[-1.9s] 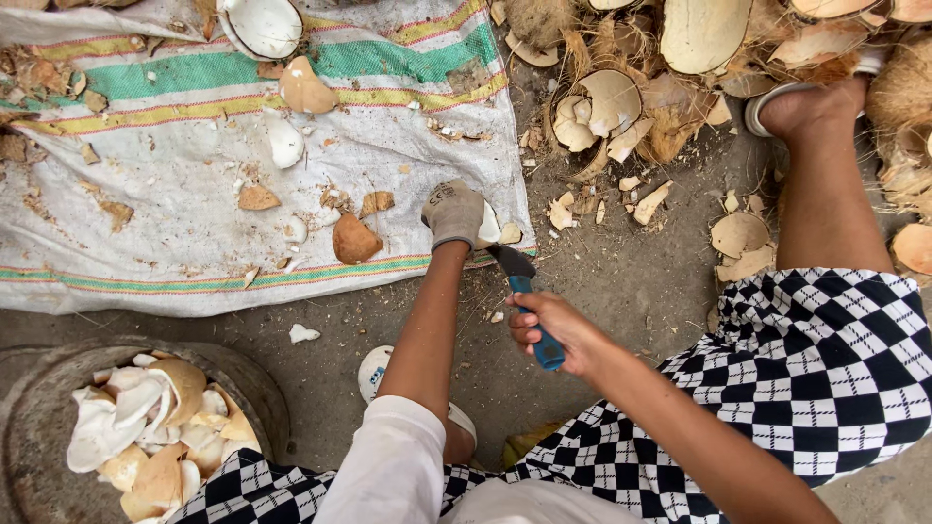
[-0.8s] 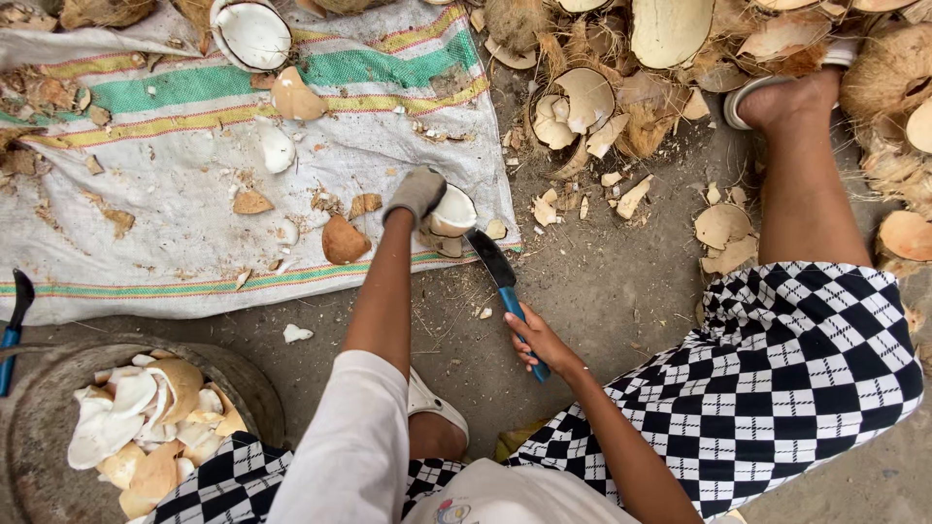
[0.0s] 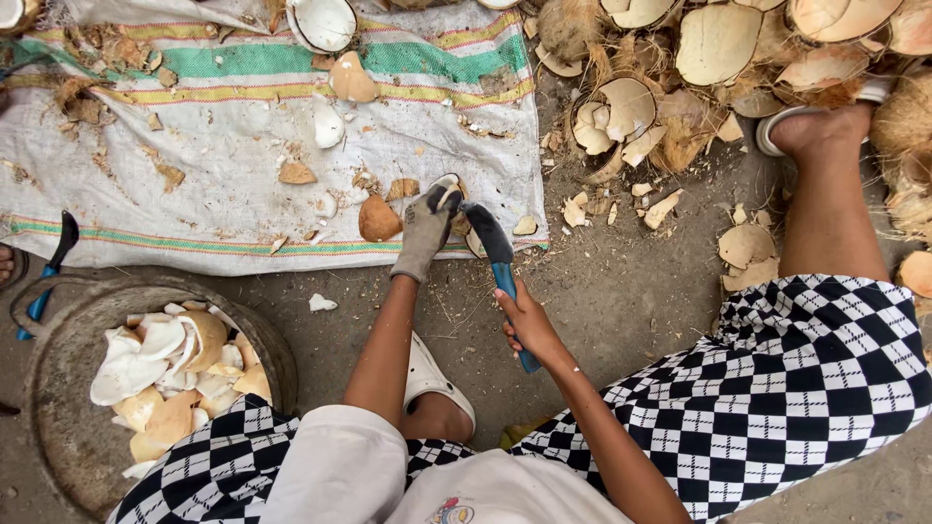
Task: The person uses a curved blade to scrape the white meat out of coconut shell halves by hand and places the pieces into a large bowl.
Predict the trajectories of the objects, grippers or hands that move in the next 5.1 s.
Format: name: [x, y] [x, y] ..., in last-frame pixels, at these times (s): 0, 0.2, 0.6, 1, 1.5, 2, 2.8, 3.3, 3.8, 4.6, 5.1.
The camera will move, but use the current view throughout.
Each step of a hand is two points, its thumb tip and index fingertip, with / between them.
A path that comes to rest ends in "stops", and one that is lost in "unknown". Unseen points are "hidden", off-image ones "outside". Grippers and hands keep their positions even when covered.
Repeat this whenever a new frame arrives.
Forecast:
curved knife with blue handle: [504, 279] [518, 296] [522, 286] [526, 280] [516, 285] [558, 303] [549, 266] [546, 271] [544, 295] [534, 274] [533, 290]
coconut half with white meat: [450, 208] [458, 222] [461, 227] [473, 222] [466, 227] [475, 229] [430, 188] [466, 226] [493, 213] [495, 189] [484, 220]
left hand: [454, 195]/[442, 183] [467, 210]/[456, 198] [475, 192]/[459, 190] [475, 193]/[463, 210] [447, 193]/[450, 201] [488, 225]/[428, 202] [430, 194]/[409, 191] [491, 244]/[464, 190] [486, 217]/[469, 183] [494, 190]/[491, 173] [487, 193]/[486, 183]
right hand: [494, 293]/[501, 298] [515, 309]/[518, 314] [515, 302]/[525, 311] [519, 297]/[529, 305] [510, 308]/[520, 313] [552, 326]/[558, 329] [547, 292]/[555, 289] [542, 293]/[547, 285] [543, 312]/[539, 316] [531, 273]/[523, 280] [527, 289]/[517, 297]

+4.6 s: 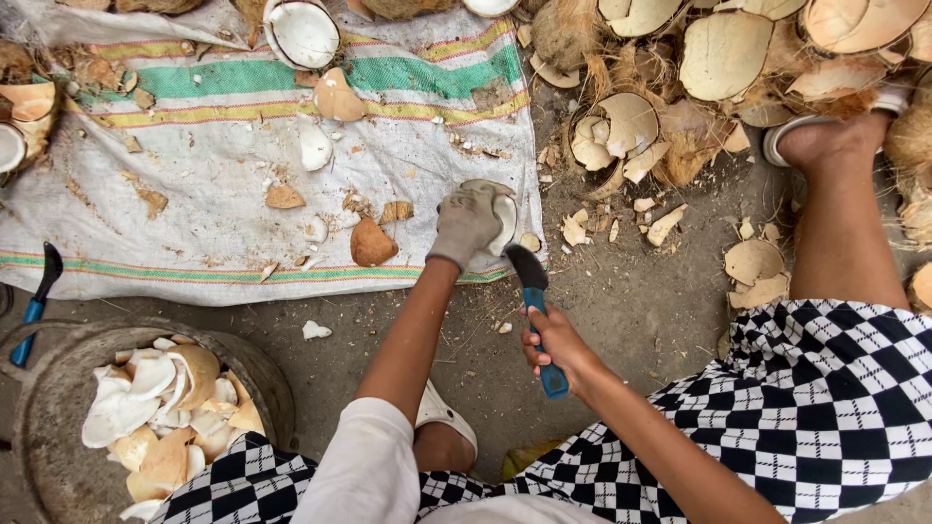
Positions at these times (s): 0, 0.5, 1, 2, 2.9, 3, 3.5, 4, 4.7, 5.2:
curved knife with blue handle: [534, 307] [533, 324] [521, 320] [546, 324] [547, 262] [545, 261] [537, 302] [529, 302] [522, 317] [528, 294]
coconut half with white meat: [492, 218] [482, 249] [477, 239] [485, 221] [476, 215] [472, 211] [469, 228] [468, 227] [466, 248] [452, 245]
left hand: [491, 219]/[488, 201] [483, 222]/[483, 211] [468, 215]/[457, 214] [489, 212]/[456, 189] [486, 203]/[454, 180] [488, 193]/[461, 162] [479, 218]/[474, 194] [480, 199]/[471, 186] [467, 243]/[457, 224] [439, 247]/[433, 216]
right hand: [531, 308]/[523, 313] [527, 323]/[517, 331] [521, 321]/[510, 326] [543, 337]/[534, 330] [540, 267]/[540, 268] [535, 267]/[535, 269] [537, 312]/[529, 317] [525, 310]/[519, 307] [517, 333]/[532, 332] [529, 316]/[535, 315]

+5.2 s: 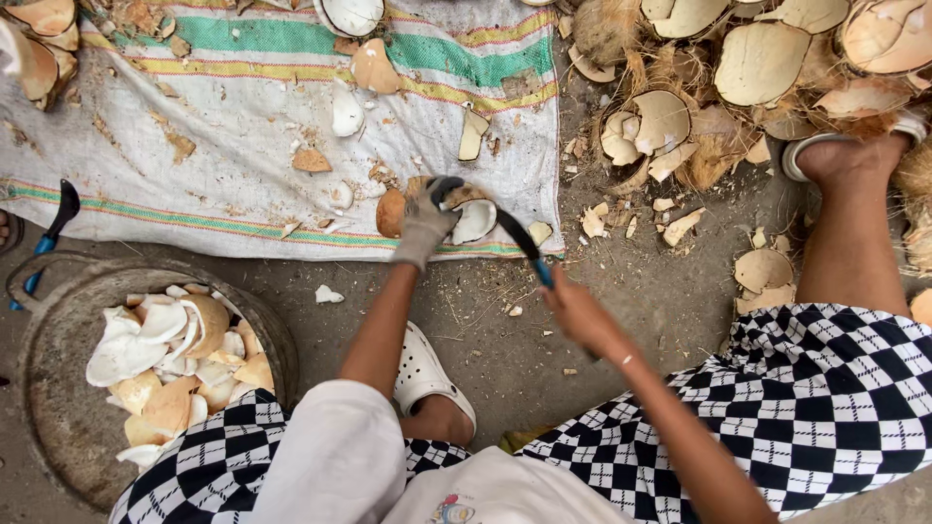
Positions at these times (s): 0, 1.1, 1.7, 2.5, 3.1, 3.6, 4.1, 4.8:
curved knife with blue handle: [542, 271] [557, 296] [584, 258] [555, 280] [555, 302] [573, 306] [570, 309] [610, 293]
coconut half with white meat: [470, 217] [501, 233] [483, 228] [492, 219] [483, 219] [471, 229] [471, 229] [477, 196]
curved chunk of coconut meat: hidden hidden hidden hidden hidden [471, 259] [262, 127] [219, 113]
left hand: [458, 217]/[454, 186] [511, 215]/[499, 203] [462, 198]/[461, 186] [497, 221]/[461, 178] [495, 248]/[451, 200] [471, 264]/[424, 216] [456, 215]/[451, 184] [456, 216]/[437, 190]
right hand: [541, 292]/[546, 292] [559, 320]/[570, 319] [594, 268]/[606, 283] [551, 298]/[560, 303] [549, 319]/[554, 320] [566, 326]/[565, 328] [562, 321]/[560, 323] [599, 306]/[596, 300]

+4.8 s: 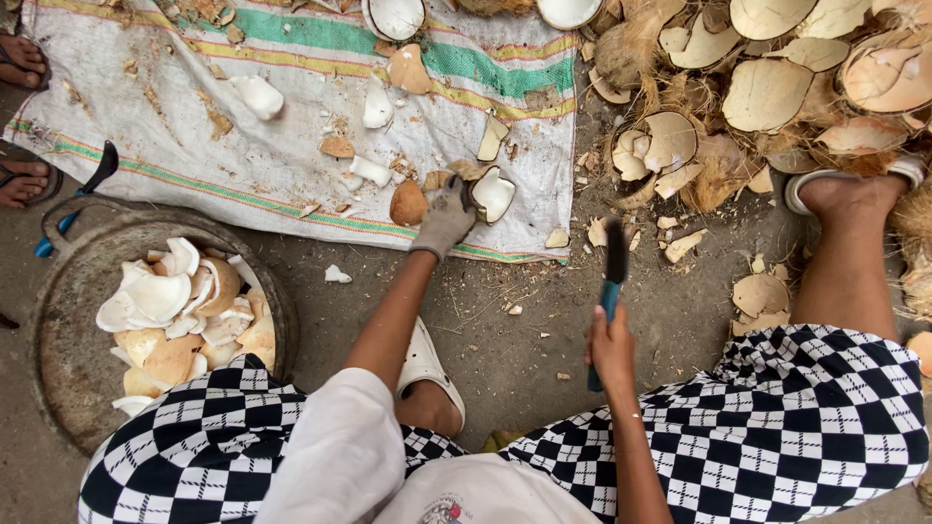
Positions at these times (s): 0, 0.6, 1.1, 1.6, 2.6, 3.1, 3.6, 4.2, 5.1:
curved knife with blue handle: [609, 298] [534, 289] [532, 282] [544, 297] [541, 303] [533, 305] [531, 304] [524, 300] [547, 305]
coconut half with white meat: [489, 195] [493, 199] [500, 205] [504, 207] [503, 225] [495, 223] [501, 214] [503, 214] [510, 229]
left hand: [468, 213]/[453, 188] [486, 212]/[452, 181] [493, 199]/[482, 179] [495, 199]/[482, 189] [503, 200]/[486, 188] [525, 192]/[505, 195] [508, 229]/[498, 183] [512, 217]/[508, 187] [520, 213]/[501, 191]
right hand: [597, 310]/[594, 305] [534, 291]/[518, 290] [535, 283]/[519, 284] [545, 295]/[527, 299] [533, 304]/[534, 311] [534, 311]/[525, 320] [524, 308]/[519, 319] [524, 289]/[509, 301] [543, 312]/[534, 314]

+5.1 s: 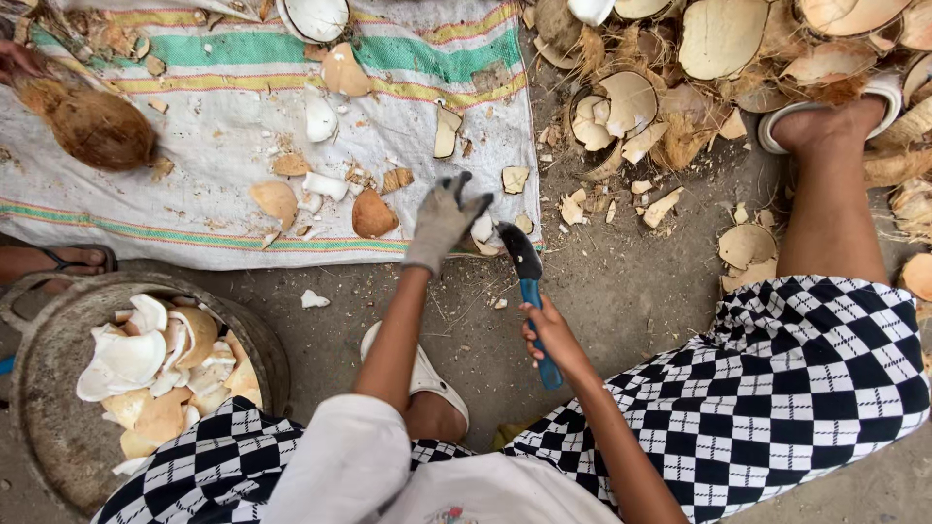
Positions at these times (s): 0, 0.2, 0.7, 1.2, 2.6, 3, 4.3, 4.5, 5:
curved knife with blue handle: [530, 297] [534, 305] [534, 306] [533, 305] [603, 275] [603, 278] [603, 273] [640, 270] [593, 257]
brown rounded coconut piece: [373, 215] [373, 215] [373, 215] [373, 215] [373, 215] [373, 215] [373, 215] [373, 215] [179, 192]
left hand: [488, 206]/[465, 185] [494, 218]/[468, 196] [485, 213]/[455, 191] [484, 217]/[455, 196] [493, 94]/[502, 88] [480, 217]/[475, 214] [539, 253]/[540, 231] [591, 251]/[586, 220] [312, 115]/[308, 94]
right hand: [526, 304]/[518, 307] [534, 313]/[522, 317] [536, 309]/[522, 317] [536, 312]/[522, 319] [593, 283]/[586, 289] [594, 283]/[587, 290] [589, 279]/[583, 282] [620, 278]/[619, 279] [578, 263]/[575, 274]

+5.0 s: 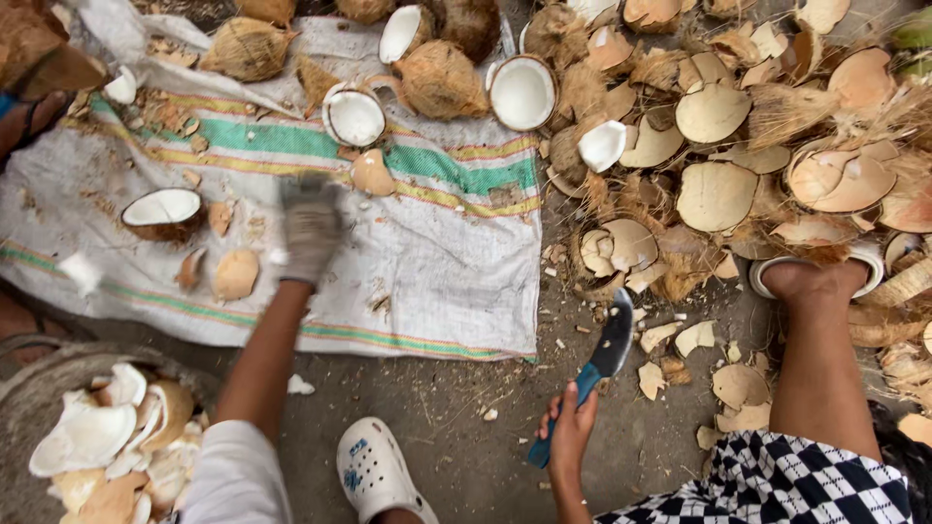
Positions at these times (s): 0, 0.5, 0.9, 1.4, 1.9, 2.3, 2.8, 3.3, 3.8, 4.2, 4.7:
curved knife with blue handle: [588, 378] [570, 377] [555, 383] [542, 375] [537, 375] [539, 387] [526, 393] [524, 394] [524, 392] [531, 385] [533, 383]
small coconut shell piece with white meat: [355, 116] [355, 116] [355, 116] [351, 122] [401, 176] [486, 296] [488, 308] [480, 309] [476, 310] [475, 308] [484, 316]
tan pointed coconut piece: [371, 173] [371, 173] [225, 173] [208, 186] stops
left hand: [334, 211]/[334, 192] [572, 139]/[606, 119] [378, 180]/[384, 150] [376, 163]/[354, 108] [378, 183]/[383, 175] [500, 327]/[481, 283] [497, 333]/[490, 291] [488, 328]/[477, 288] [490, 322]/[470, 286] [489, 325]/[468, 286] [492, 328]/[484, 295]
right hand: [573, 383]/[569, 393] [554, 384]/[548, 391] [539, 388]/[536, 391] [526, 385]/[526, 385] [522, 384]/[521, 389] [531, 402]/[528, 404] [521, 408]/[518, 410] [519, 414]/[524, 421] [518, 406]/[525, 406] [527, 395]/[535, 406] [525, 389]/[534, 397]

